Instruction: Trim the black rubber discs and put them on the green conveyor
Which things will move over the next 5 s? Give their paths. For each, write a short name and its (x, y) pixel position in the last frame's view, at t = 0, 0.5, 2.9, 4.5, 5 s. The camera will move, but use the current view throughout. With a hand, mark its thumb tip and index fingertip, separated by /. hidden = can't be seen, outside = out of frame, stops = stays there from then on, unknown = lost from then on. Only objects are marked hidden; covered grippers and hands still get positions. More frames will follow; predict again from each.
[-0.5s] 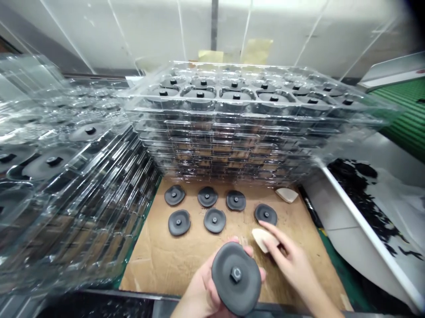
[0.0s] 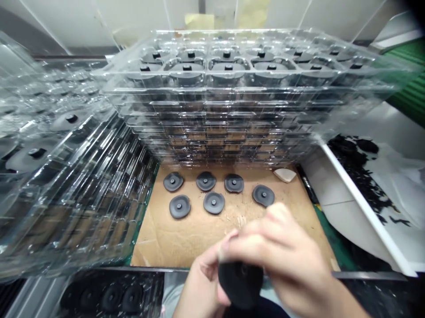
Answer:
black rubber disc: (234, 263) (238, 273) hidden (254, 317) (248, 312)
right hand: (242, 268)/(213, 261) (256, 240)/(228, 244) (269, 288)/(239, 266) (252, 276)/(233, 273) (265, 255)/(250, 243)

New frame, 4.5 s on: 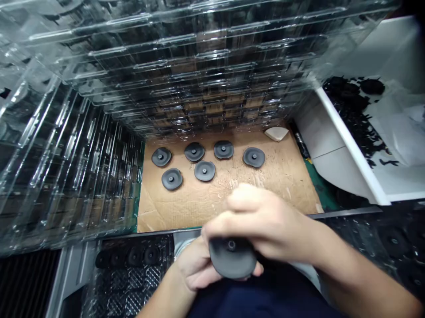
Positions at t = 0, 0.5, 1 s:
black rubber disc: (232, 254) (226, 252) (220, 243)
left hand: (230, 238)/(244, 233) (226, 255)/(238, 223) (220, 251)/(218, 215)
right hand: (230, 225)/(213, 225) (248, 208)/(233, 200) (230, 217)/(208, 223)

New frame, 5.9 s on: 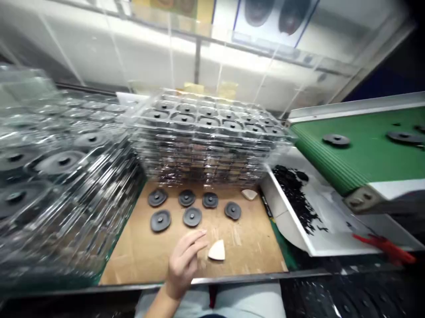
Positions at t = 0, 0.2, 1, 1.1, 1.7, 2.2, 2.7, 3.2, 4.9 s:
black rubber disc: (336, 140) (336, 140) (267, 265) (261, 274) (222, 264) (188, 233) (196, 227) (194, 232) (208, 235)
white wedge-shaped sponge: (217, 251) (217, 251) (217, 251) (217, 251) (217, 251) (217, 250) (212, 235) (212, 233) (201, 239)
left hand: (194, 249)/(207, 247) (199, 239)/(209, 239) (250, 298)/(256, 273) (259, 303)/(277, 290) (218, 279)/(216, 248) (176, 231)/(178, 220) (198, 234)/(186, 218) (196, 238)/(184, 221) (216, 248)/(209, 232)

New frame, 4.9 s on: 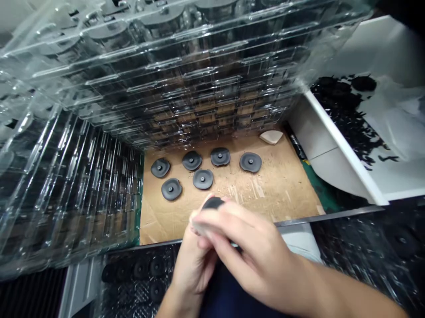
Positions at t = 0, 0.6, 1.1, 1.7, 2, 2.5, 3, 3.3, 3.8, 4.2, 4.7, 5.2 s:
black rubber disc: (213, 208) (230, 229) (220, 221) (209, 215) (214, 216) (214, 231) (225, 249) (217, 250) (222, 248) (219, 239) (214, 227) (208, 226)
white wedge-shaped sponge: (199, 223) (246, 213) (224, 189) (234, 192) (239, 194) (209, 257) (234, 223) (242, 212) (253, 196) (213, 223) (232, 225) (247, 226)
left hand: (223, 228)/(215, 203) (231, 236)/(223, 203) unknown
right hand: (220, 225)/(199, 213) (256, 226)/(236, 225) (237, 192)/(220, 194) (241, 204)/(234, 201) (235, 198)/(226, 191) (227, 260)/(203, 255) (230, 231)/(207, 233) (249, 212)/(236, 207) (255, 199)/(244, 192) (238, 214)/(215, 209) (243, 217)/(235, 215) (244, 226)/(232, 225)

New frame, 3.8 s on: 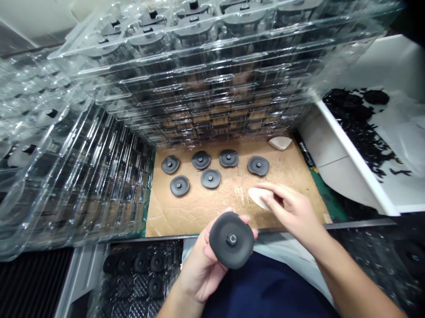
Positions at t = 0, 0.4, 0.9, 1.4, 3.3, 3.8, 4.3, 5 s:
black rubber disc: (231, 239) (227, 233) (222, 222) (217, 221) (222, 247) (216, 241) (210, 235) (212, 229)
white wedge-shaped sponge: (260, 197) (223, 217) (240, 221) (253, 224) (233, 214) (205, 247) (227, 196) (215, 253)
left hand: (219, 246)/(233, 212) (219, 233)/(225, 206) (220, 224)/(217, 202) (222, 231)/(210, 198) (222, 254)/(233, 224) unknown
right hand: (262, 199)/(252, 192) (248, 211)/(226, 203) (248, 218)/(240, 216) (251, 224)/(239, 222) (240, 213)/(232, 210) (221, 248)/(203, 251) (232, 200)/(221, 198) (211, 240)/(197, 245)

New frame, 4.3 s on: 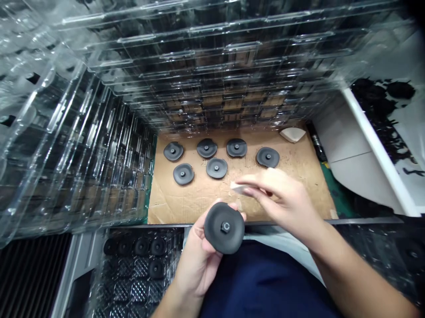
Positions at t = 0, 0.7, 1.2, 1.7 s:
black rubber disc: (224, 228) (223, 221) (241, 233) (253, 260)
white wedge-shaped sponge: (240, 187) (231, 248) (266, 240) (225, 234)
left hand: (218, 244)/(223, 199) (229, 227)/(224, 201) (237, 252)/(233, 203) (244, 242)/(265, 239)
right hand: (246, 191)/(233, 189) (227, 235)/(210, 239) (270, 234)/(250, 232) (251, 219)/(229, 220)

